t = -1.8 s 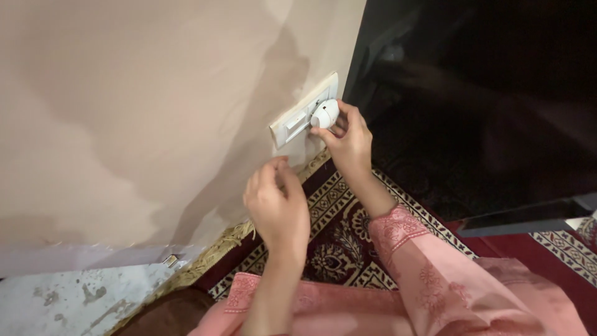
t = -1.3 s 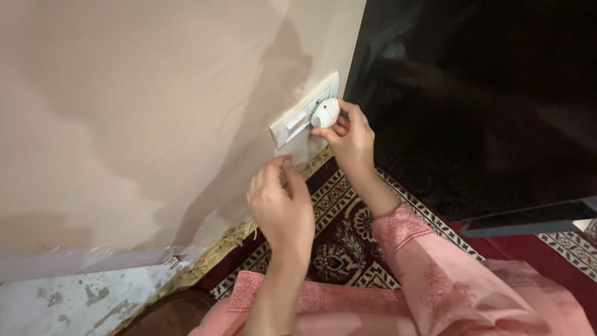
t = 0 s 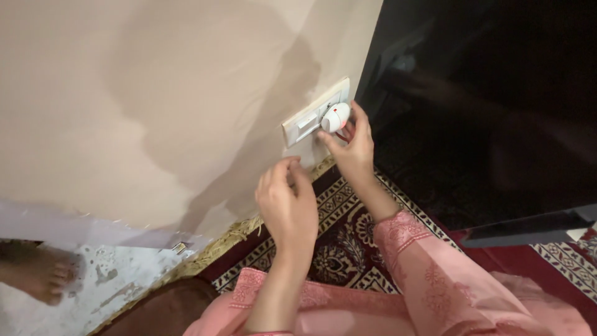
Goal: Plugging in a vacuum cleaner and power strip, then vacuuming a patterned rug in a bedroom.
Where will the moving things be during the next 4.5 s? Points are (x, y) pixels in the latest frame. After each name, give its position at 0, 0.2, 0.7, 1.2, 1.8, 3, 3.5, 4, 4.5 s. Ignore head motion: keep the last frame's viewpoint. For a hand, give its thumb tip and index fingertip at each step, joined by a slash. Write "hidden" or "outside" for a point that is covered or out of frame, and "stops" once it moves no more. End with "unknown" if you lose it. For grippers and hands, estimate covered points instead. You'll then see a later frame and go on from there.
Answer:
left hand: (295, 165)/(298, 163) (297, 165)/(299, 162) (283, 163)/(286, 161) (286, 160)/(289, 157) (292, 160)/(296, 160) (292, 162)/(295, 159) (299, 166)/(301, 164) (301, 165)/(303, 163) (312, 165)/(293, 128)
right hand: (320, 134)/(354, 101) (320, 137)/(360, 101) (323, 131)/(348, 108) (325, 129)/(348, 106) (324, 130)/(358, 102) (327, 129)/(350, 108) (323, 129)/(348, 110) (319, 143)/(367, 105) (371, 163)/(386, 122)

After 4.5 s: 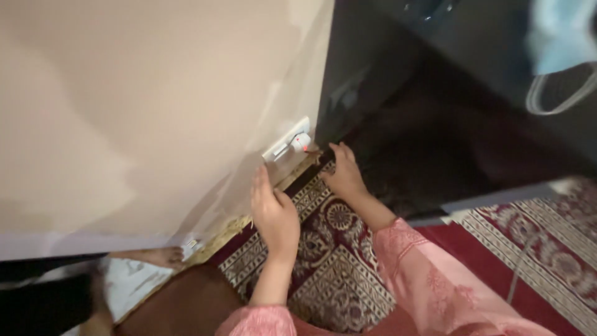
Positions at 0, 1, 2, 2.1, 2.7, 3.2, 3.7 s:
left hand: (276, 190)/(263, 167) outside unknown

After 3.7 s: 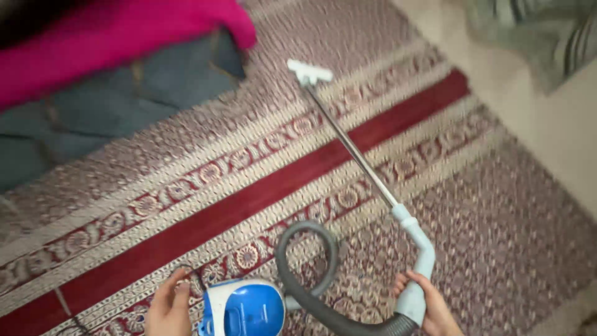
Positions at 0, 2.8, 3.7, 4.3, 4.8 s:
vacuum cleaner wand with hose and floor nozzle: (368, 170) (355, 8) outside outside outside
left hand: (187, 283)/(182, 271) outside (169, 319)/(180, 306) outside/(88, 4) outside
right hand: (414, 270)/(405, 271) outside/(398, 8) outside outside outside

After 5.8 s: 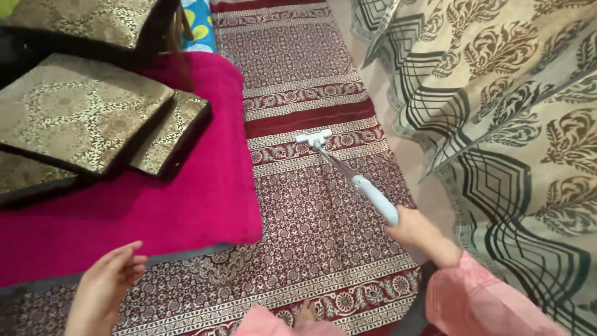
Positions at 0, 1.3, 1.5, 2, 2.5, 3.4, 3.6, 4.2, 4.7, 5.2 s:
vacuum cleaner wand with hose and floor nozzle: (351, 174) (348, 166) (348, 166) (348, 168) (352, 172) (350, 171) (351, 168) (369, 146) (379, 66) (372, 7)
left hand: (123, 251)/(137, 247) (110, 181)/(122, 180) (116, 174)/(128, 173) (117, 177)/(127, 176) (117, 185)/(128, 184) (117, 179)/(128, 178) (117, 175)/(128, 176) (149, 147)/(159, 149) (197, 157)/(204, 159) (194, 184)/(200, 184)
right hand: (388, 229)/(396, 217) (379, 222)/(388, 215) (378, 221)/(386, 215) (379, 224)/(388, 218) (383, 230)/(393, 222) (380, 232)/(389, 222) (383, 227)/(392, 220) (437, 190)/(441, 175) (460, 33)/(468, 39) outside

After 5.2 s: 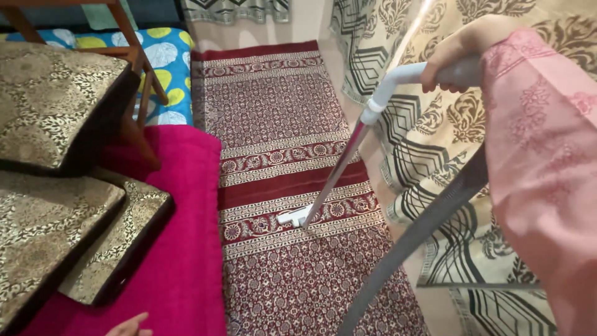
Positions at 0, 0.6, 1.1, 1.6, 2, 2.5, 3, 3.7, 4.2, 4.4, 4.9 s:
vacuum cleaner wand with hose and floor nozzle: (354, 142) (356, 165) (355, 233) (341, 231) (314, 151) (251, 81) (254, 66) (275, 83) (276, 87) (278, 91) (280, 94)
left hand: (135, 315)/(146, 309) (175, 237)/(186, 236) (280, 228)/(284, 233) (355, 226)/(357, 232) (323, 154)/(325, 159) (264, 88)/(265, 94) (241, 80)/(250, 88) (163, 108)/(172, 105) (165, 125)/(171, 119) (163, 123)/(168, 118) (162, 145)/(166, 138)
right hand: (441, 89)/(428, 91) (450, 142)/(457, 134) (447, 312)/(449, 288) (457, 325)/(436, 303) (381, 220)/(391, 200) (285, 128)/(298, 122) (286, 98)/(290, 96) (307, 111)/(308, 108) (302, 117)/(304, 115) (307, 122)/(308, 120) (309, 120)/(316, 123)

